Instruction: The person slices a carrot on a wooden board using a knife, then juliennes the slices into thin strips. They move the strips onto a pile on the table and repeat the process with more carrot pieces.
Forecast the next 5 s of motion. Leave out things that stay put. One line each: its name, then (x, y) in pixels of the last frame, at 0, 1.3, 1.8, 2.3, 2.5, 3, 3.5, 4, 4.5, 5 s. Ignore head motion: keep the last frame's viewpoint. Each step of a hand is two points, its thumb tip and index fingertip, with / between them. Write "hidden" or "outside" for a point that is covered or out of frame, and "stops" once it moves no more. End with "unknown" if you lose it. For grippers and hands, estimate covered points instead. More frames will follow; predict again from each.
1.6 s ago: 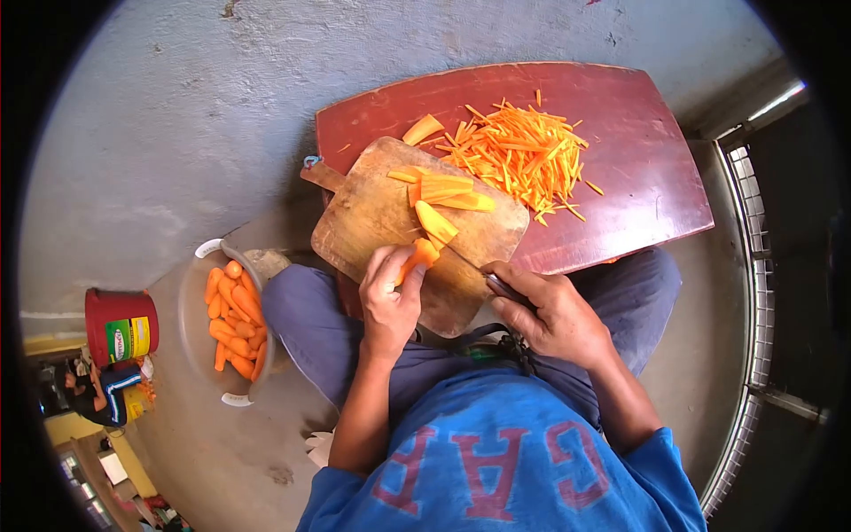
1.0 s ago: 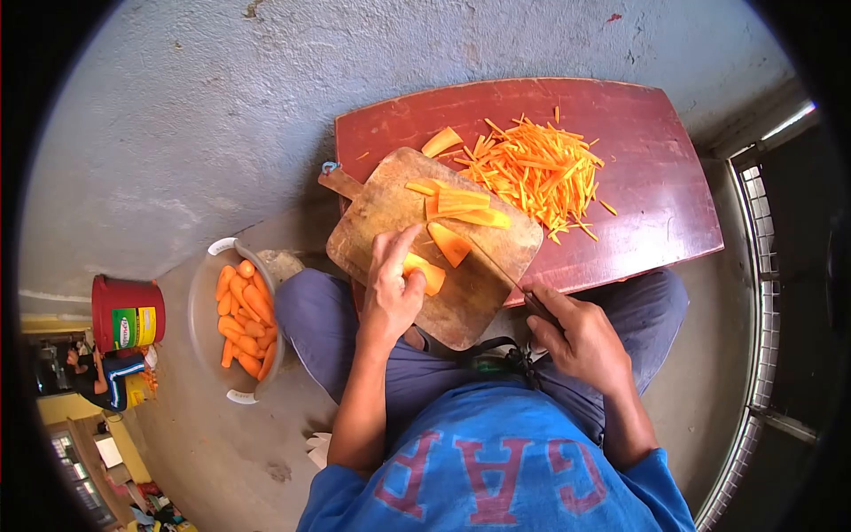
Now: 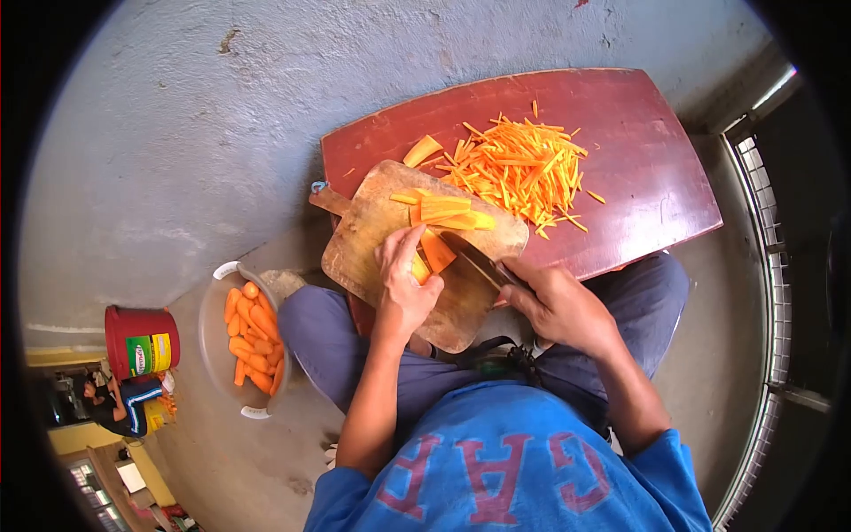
kitchen knife: (485, 265) (470, 285) (447, 285) (425, 270) (432, 277) (427, 274) (433, 284) (415, 267) (429, 287) (420, 278)
tapered carrot slice: (436, 250) (424, 271) hidden hidden hidden hidden hidden hidden hidden hidden
left hand: (428, 278)/(420, 226) (443, 292)/(419, 259) (434, 291)/(429, 269) (433, 292)/(431, 271) (430, 290)/(431, 267) (431, 292)/(432, 271) stops
right hand: (505, 295)/(502, 278) (496, 320)/(488, 300) (475, 330)/(467, 288) (454, 315)/(448, 282) (459, 322)/(449, 288) (453, 317)/(449, 289) (456, 321)/(455, 296) (446, 314)/(439, 283) (455, 326)/(453, 298) (452, 320)/(445, 291)

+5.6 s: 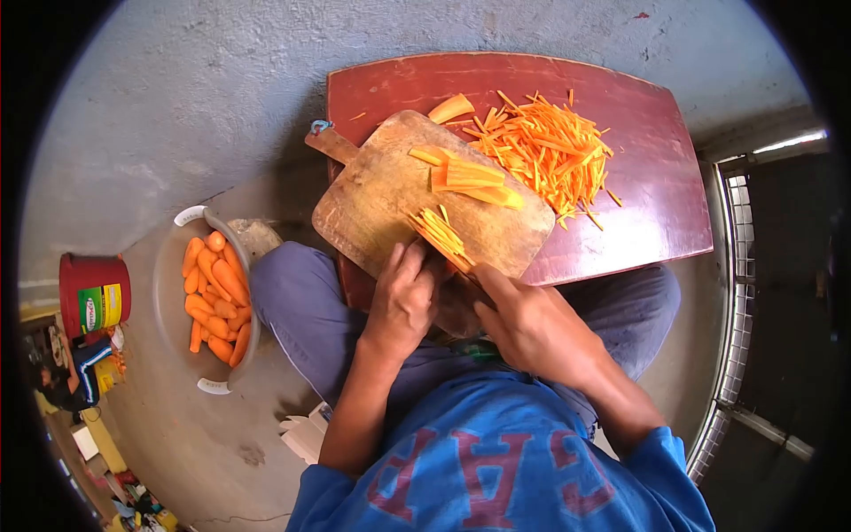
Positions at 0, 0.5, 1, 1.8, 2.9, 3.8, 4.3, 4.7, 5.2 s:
kitchen knife: (453, 266) (452, 266) (442, 257) (453, 272) (441, 267) (449, 275) (438, 267) (477, 274) (475, 292)
bunch of thin carrot strips: (441, 234) (441, 234) (441, 234) (441, 234) (441, 234) (441, 234) (441, 234) (442, 243) (476, 211)
left hand: (432, 275)/(444, 252) (437, 277)/(445, 253) (434, 278)/(448, 260) (433, 285)/(444, 267) (429, 287)/(440, 266) (426, 292)/(437, 269) (421, 292)/(432, 277) (424, 272)/(434, 259) (412, 274)/(404, 247)
right hand: (481, 314)/(478, 280) (477, 310)/(473, 275) (471, 307)/(464, 271) (478, 318)/(476, 282) (468, 317)/(461, 282) (472, 320)/(475, 293) (460, 315)/(459, 285) (500, 315)/(502, 285) (509, 336)/(506, 305)

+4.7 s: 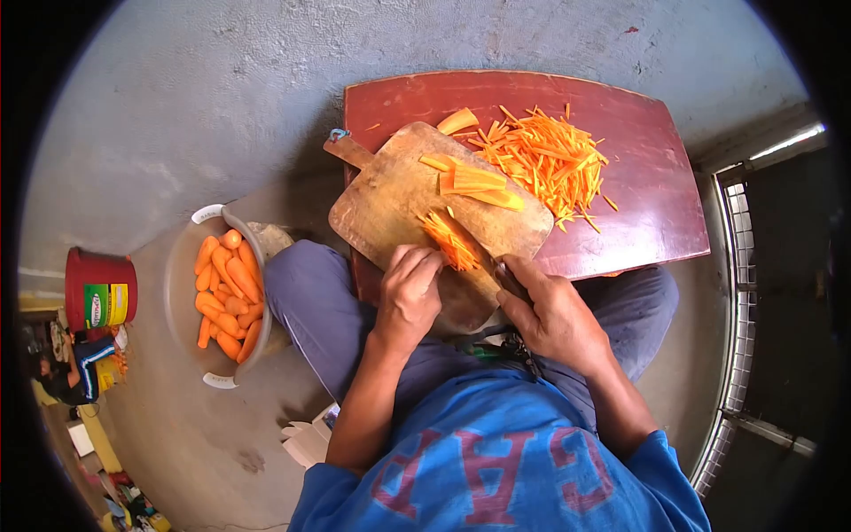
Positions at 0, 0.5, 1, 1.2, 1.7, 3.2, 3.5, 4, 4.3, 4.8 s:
kitchen knife: (481, 263) (480, 282) (494, 272) (484, 279) (471, 270) (453, 264) (455, 265) (464, 275) (455, 270) (447, 264)
thick carrot piece: hidden (416, 265) (452, 257) (448, 256) hidden hidden hidden hidden hidden hidden
bunch of thin carrot strips: (449, 241) (480, 212) stops
left hand: (433, 266)/(442, 253) (421, 269)/(414, 243) (455, 280)/(454, 257) (452, 281)/(457, 260) (448, 281)/(458, 260) (436, 286)/(457, 266) (437, 286)/(457, 266) (433, 287)/(452, 268) (439, 284)/(454, 270) (437, 288)/(449, 276)
right hand: (503, 300)/(504, 273) (512, 323)/(508, 294) (523, 315)/(522, 282) (513, 334)/(513, 294) (496, 318)/(502, 297) (480, 311)/(479, 282) (483, 311)/(484, 283) (488, 322)/(493, 295) (481, 317)/(486, 293) (479, 316)/(475, 285)

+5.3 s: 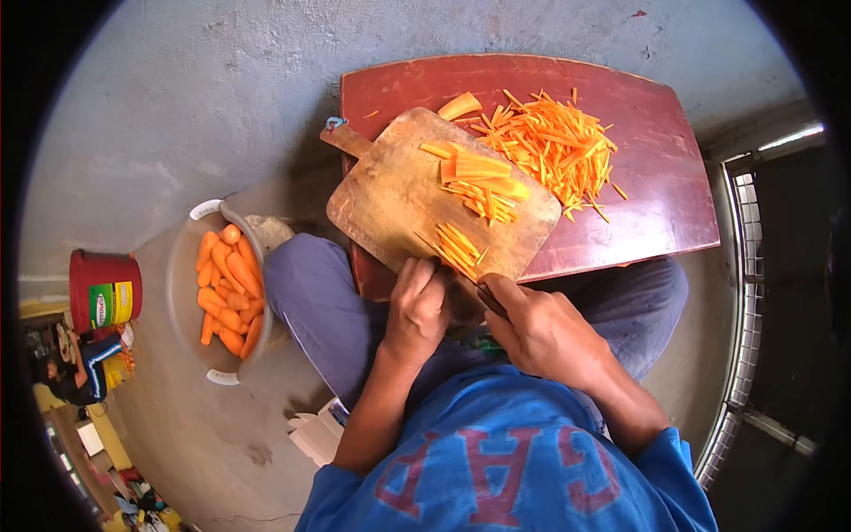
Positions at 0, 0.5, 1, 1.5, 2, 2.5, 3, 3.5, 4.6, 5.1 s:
kitchen knife: (461, 275) (453, 268) (465, 282) (473, 286) (468, 276) (509, 274) (515, 288) (502, 290) (475, 301) (511, 216)
stack of flat carrot slices: (483, 173) (483, 173) (483, 173) (483, 173) (483, 173) (483, 173) (483, 173) (489, 177) (427, 134) (408, 175)
left hand: (442, 288)/(450, 271) (440, 297)/(443, 283) (441, 296)/(448, 272) (440, 288)/(451, 263) (441, 282)/(449, 269) (461, 262)/(446, 220) (484, 261)/(480, 204) (493, 202)/(500, 159) (435, 114)/(434, 97) (403, 150)/(402, 131)
right hand: (489, 321)/(486, 287) (486, 321)/(486, 291) (490, 326)/(492, 298) (498, 329)/(499, 294) (495, 321)/(496, 292) (530, 331)/(513, 290) (522, 339)/(503, 297) (525, 345)/(505, 303) (505, 338)/(492, 305) (536, 240)/(528, 220)

